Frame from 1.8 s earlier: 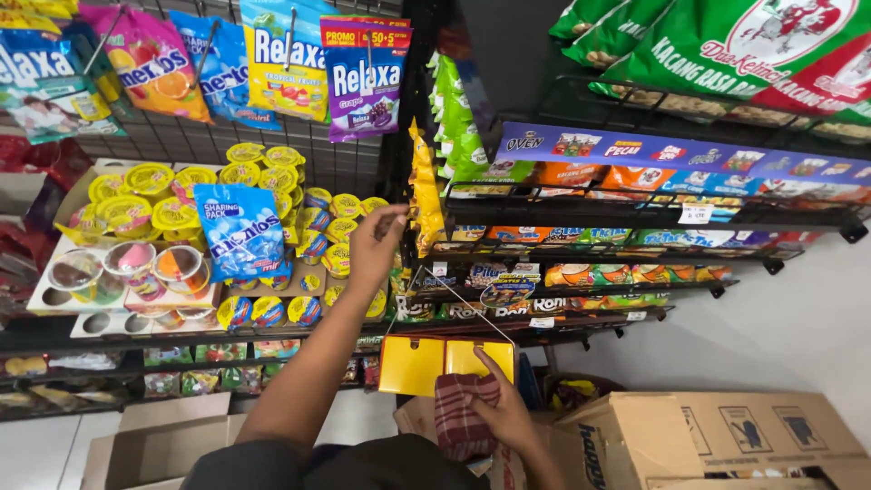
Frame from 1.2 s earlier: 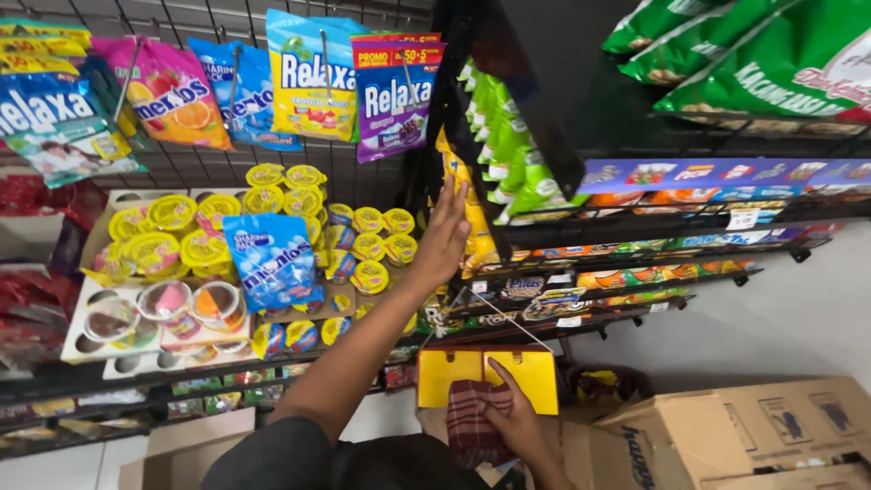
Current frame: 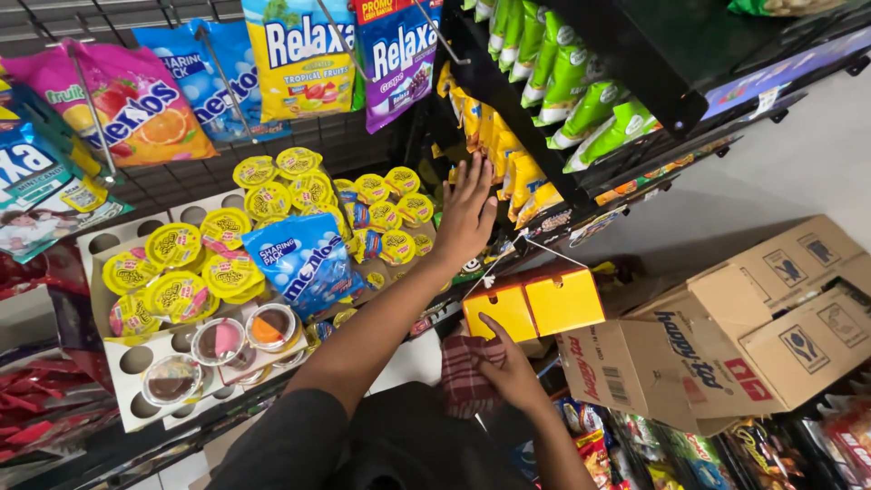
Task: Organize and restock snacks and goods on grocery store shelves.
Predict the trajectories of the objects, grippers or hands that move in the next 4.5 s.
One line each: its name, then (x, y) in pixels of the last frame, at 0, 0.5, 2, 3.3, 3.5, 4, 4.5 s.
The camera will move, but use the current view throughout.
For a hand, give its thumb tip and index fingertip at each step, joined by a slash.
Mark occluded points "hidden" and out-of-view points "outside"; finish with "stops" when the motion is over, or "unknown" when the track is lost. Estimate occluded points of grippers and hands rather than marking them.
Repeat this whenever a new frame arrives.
maroon plaid cloth: (471, 374) (475, 366) (415, 373) (472, 343) (480, 352) (521, 353) (536, 357)
left hand: (492, 200)/(486, 160) (493, 220)/(491, 178) (406, 379)/(412, 361) (419, 293)/(407, 263) (477, 356)/(470, 324) (519, 366)/(518, 337) (529, 365)/(529, 347)
right hand: (476, 365)/(479, 318) (478, 355)/(481, 308) (432, 382)/(420, 356) (487, 347)/(480, 333) (490, 353)/(483, 336) (539, 364)/(534, 344) (547, 373)/(547, 353)

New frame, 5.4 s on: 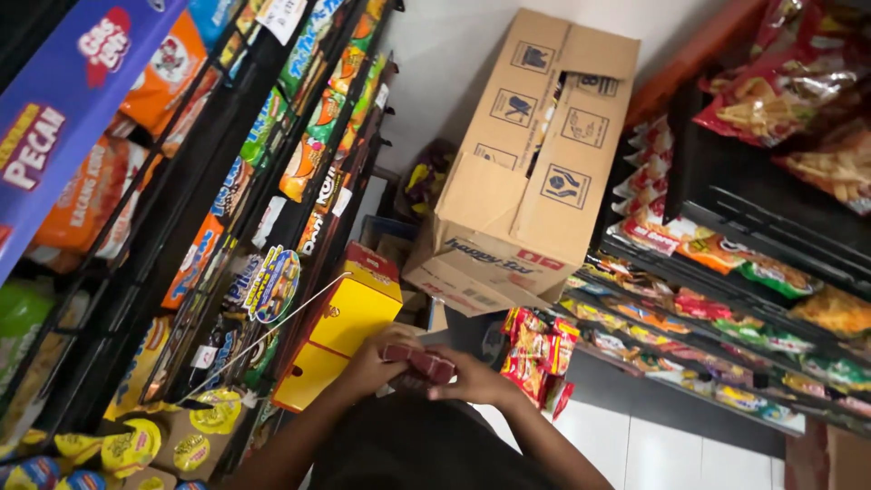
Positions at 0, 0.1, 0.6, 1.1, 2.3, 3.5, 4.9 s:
maroon plaid cloth: (418, 365) (423, 363) (452, 360) (506, 386) (675, 399) (797, 142) outside
left hand: (410, 364)/(417, 353) (410, 362)/(420, 350) (448, 363)/(462, 341) (471, 345)/(492, 335) (673, 391)/(672, 362) (749, 177)/(758, 148) (725, 168)/(715, 154)
right hand: (429, 398)/(424, 352) (437, 395)/(429, 349) (446, 380)/(447, 353) (497, 394)/(506, 381) (663, 420)/(668, 391) (824, 171)/(855, 144) outside

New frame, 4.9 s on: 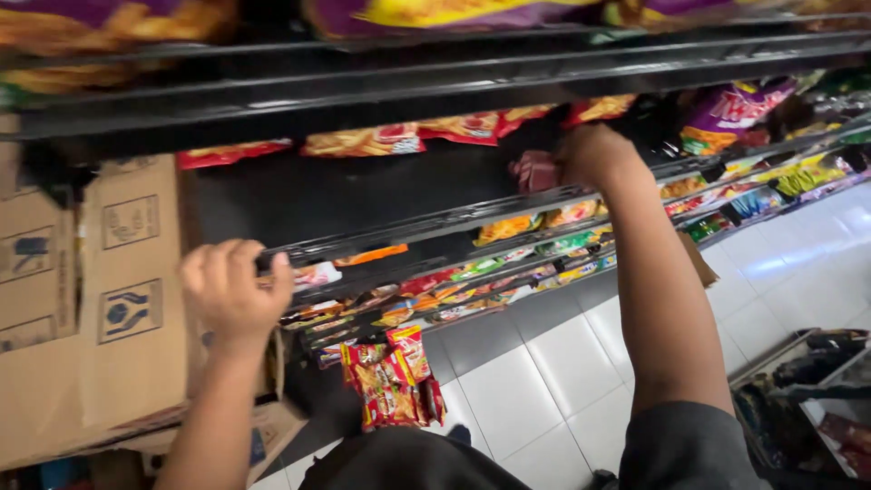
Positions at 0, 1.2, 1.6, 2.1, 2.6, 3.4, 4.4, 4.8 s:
maroon plaid cloth: (536, 171) (456, 178) (343, 210) (386, 198) (587, 372) (784, 435) outside outside
left hand: (277, 253)/(255, 247) (207, 255)/(190, 250) (200, 261)/(174, 254) (196, 275)/(174, 269) unknown
right hand: (565, 179)/(554, 164) (488, 185)/(466, 167) (377, 216)/(358, 198) (421, 215)/(413, 190) (623, 368)/(580, 351) (817, 455)/(810, 443) outside outside

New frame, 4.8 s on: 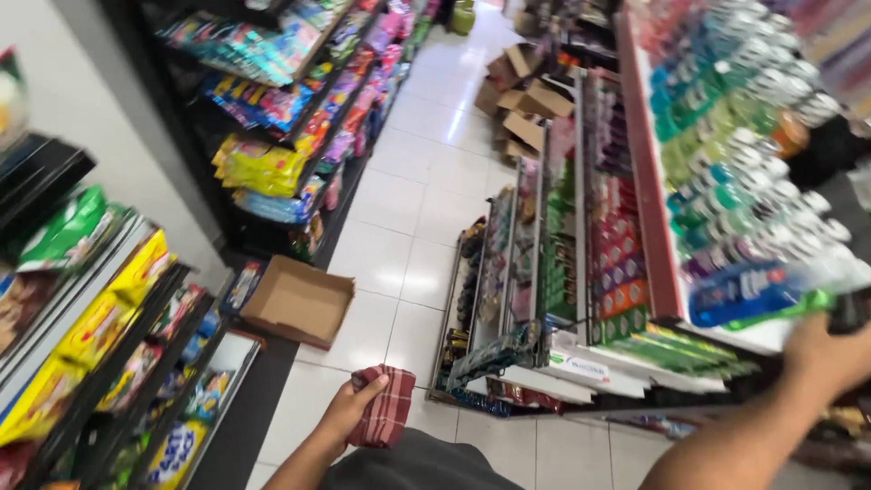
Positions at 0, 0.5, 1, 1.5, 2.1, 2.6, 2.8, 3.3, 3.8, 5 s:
maroon plaid cloth: (382, 406) (328, 436) (181, 483) outside outside hidden hidden hidden hidden hidden
black handheld barcode scanner: (849, 313) (647, 449) outside outside hidden hidden hidden hidden hidden hidden
left hand: (382, 377)/(390, 381) (323, 406)/(336, 404) (151, 472)/(174, 456) outside outside unknown

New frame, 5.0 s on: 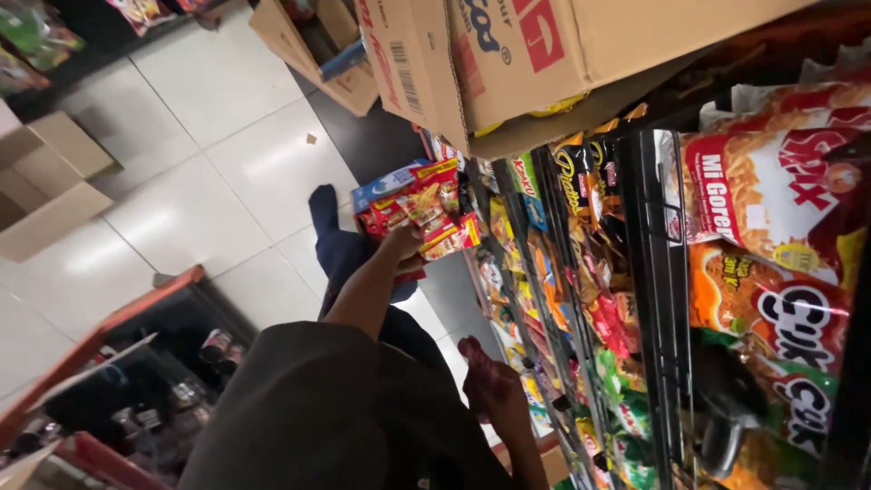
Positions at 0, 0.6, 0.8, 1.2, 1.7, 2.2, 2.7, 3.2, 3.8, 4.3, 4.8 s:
maroon plaid cloth: (485, 378) (498, 392) (495, 392) (484, 383) (446, 388) (484, 432) (519, 455) (445, 478) (548, 478) (550, 460) (536, 441)
red French Fries snack bag: (427, 207) (394, 205) (404, 206) (436, 267) (465, 354) (510, 398) (547, 416) (502, 397) (499, 393) (490, 410) (492, 454)
left hand: (425, 237)/(420, 236) (400, 219)/(386, 223) (406, 217)/(398, 232) (417, 299)/(424, 289) (424, 354)/(438, 355) (486, 416)/(529, 340) (529, 419)/(555, 332) (514, 355)/(520, 353) (508, 392)/(521, 364) (508, 386)/(522, 378) (528, 412)/(546, 403)
right hand: (471, 382)/(472, 379) (502, 378)/(483, 392) (492, 391)/(483, 374) (494, 394)/(500, 371) (462, 411)/(462, 377) (494, 440)/(507, 416) (526, 470)/(535, 445) outside/(467, 474) (566, 489)/(567, 457) (588, 474)/(611, 446) (516, 442)/(584, 418)

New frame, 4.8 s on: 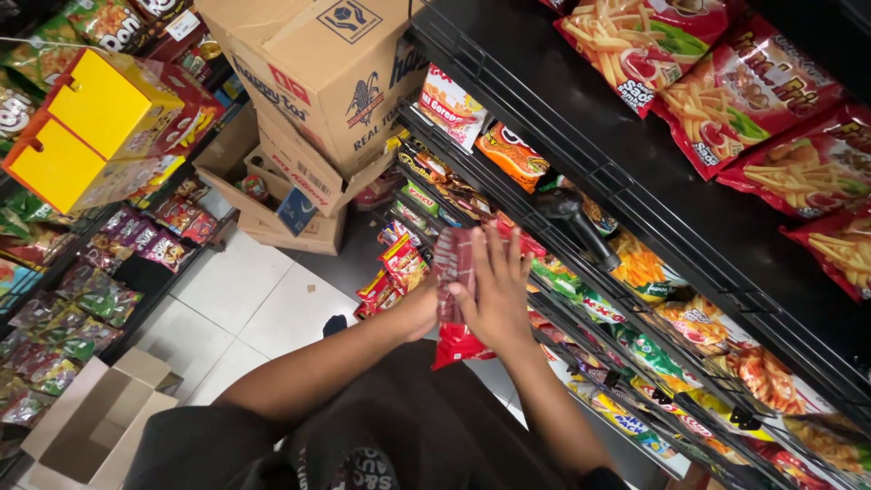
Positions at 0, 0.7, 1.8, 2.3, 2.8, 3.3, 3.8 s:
maroon plaid cloth: (460, 272) (516, 283) (468, 260) (408, 305) (480, 316) (453, 325) (464, 331)
red French Fries snack bag: (460, 320) (427, 247) (430, 319) (409, 246) (377, 242) (434, 263) (445, 266)
left hand: (462, 269)/(479, 261) (377, 208)/(421, 206) (422, 264)/(455, 265) (358, 181)/(427, 190) (302, 190)/(384, 175) (388, 213)/(430, 211) (432, 240)/(435, 216)
right hand: (450, 283)/(479, 233) (511, 292)/(512, 253) (466, 275)/(474, 233) (401, 332)/(413, 275) (509, 310)/(481, 268) (466, 327)/(448, 309) (471, 337)/(458, 314)

